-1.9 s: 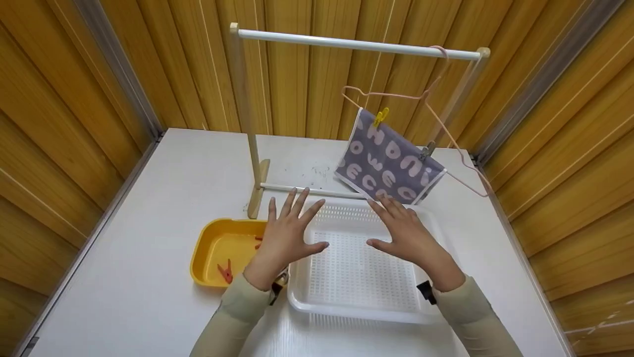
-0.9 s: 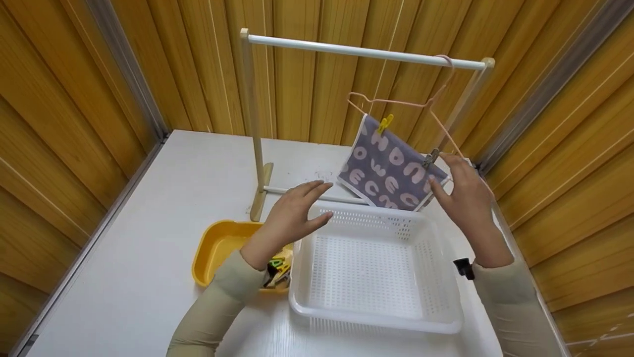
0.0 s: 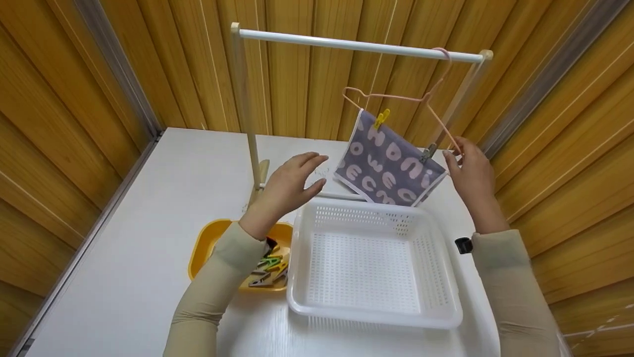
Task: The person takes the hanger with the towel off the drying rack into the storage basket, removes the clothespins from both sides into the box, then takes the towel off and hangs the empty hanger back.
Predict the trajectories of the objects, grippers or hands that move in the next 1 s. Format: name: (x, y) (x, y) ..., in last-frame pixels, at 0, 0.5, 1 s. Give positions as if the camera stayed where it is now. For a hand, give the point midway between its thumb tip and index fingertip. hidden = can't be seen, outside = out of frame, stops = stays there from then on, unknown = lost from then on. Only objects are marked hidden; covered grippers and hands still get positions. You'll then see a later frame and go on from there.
left hand: (330, 173) (330, 155) (335, 145)

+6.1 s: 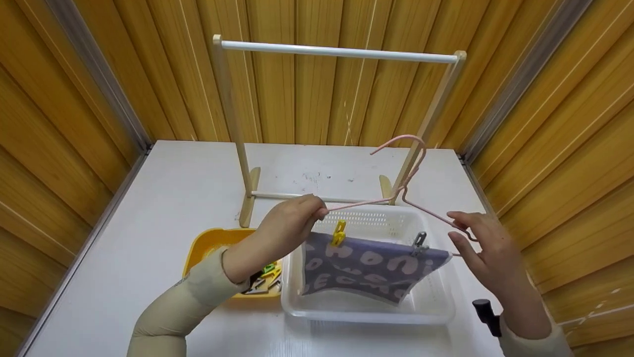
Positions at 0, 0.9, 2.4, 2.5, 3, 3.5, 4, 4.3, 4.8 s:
pink wire hanger: (403, 196) (388, 213) (361, 207) (360, 207) (356, 210) stops
purple towel with letters: (367, 268) (365, 284) (354, 279) stops
gray clothespin: (418, 243) (409, 263) (390, 253) stops
yellow clothespin: (339, 234) (334, 256) (326, 251) (325, 250) (322, 251) (324, 247) stops
left hand: (331, 219) (327, 242) (319, 233) (317, 235) (318, 238) (315, 240) stops
right hand: (457, 230) (438, 242) (405, 232) (404, 232) (399, 235) stops

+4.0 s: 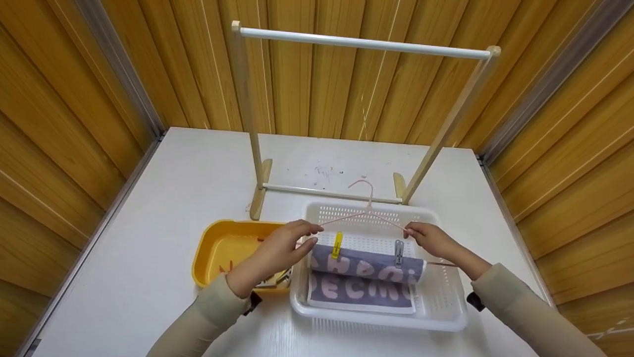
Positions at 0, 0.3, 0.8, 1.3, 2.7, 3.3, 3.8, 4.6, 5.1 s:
left hand: (326, 239) (325, 238) (325, 238) (319, 236) (299, 239) (298, 240) (298, 240) (299, 237) (304, 236)
right hand: (410, 237) (410, 236) (410, 238) (410, 236) (401, 249) stops

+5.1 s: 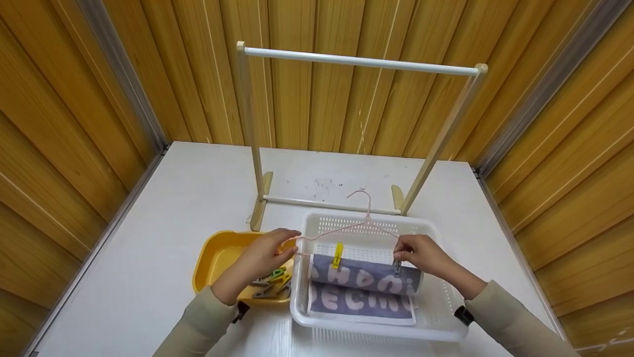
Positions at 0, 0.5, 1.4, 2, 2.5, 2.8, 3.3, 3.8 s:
gray clothespin: (396, 265) (397, 262) (397, 255) (397, 249) (394, 239) (390, 235) (369, 241) (349, 247)
left hand: (304, 246) (306, 247) (307, 249) (307, 249) (311, 244) (316, 244) (331, 245) (339, 246)
right hand: (400, 260) (398, 260) (401, 255) (403, 247) (403, 241) (399, 241) (381, 249) (358, 252)

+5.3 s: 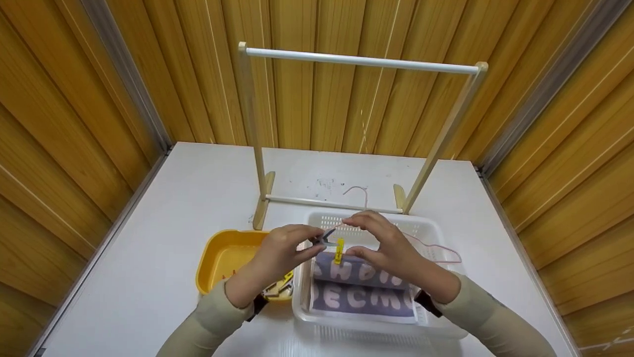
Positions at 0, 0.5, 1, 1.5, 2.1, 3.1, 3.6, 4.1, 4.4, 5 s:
gray clothespin: (324, 237) (296, 222) (269, 228) (256, 243) (251, 255) hidden hidden (248, 256) stops
left hand: (330, 245) (300, 233) (274, 238) (258, 253) (256, 259) (255, 254) (256, 251) unknown

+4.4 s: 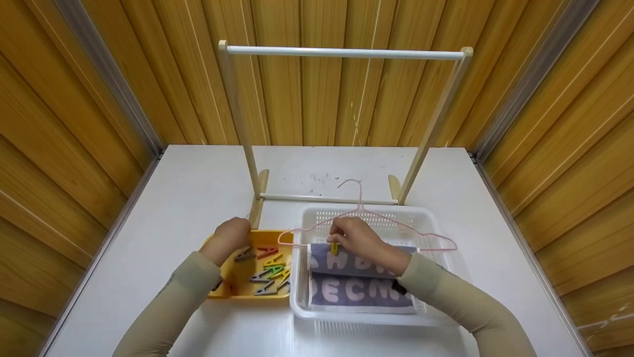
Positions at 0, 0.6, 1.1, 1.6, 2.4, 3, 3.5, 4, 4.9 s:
yellow clothespin: (335, 247) (334, 245) (330, 245) (328, 243) (320, 226) (314, 224) (262, 234) (251, 253) hidden
left hand: (254, 243) (298, 235) (305, 239) (318, 243) (328, 233) (320, 234) (264, 241) (252, 262) (257, 268)
right hand: (335, 240) (334, 243) (332, 245) (332, 238) (328, 227) (322, 226) (337, 221) (347, 223) (368, 219)

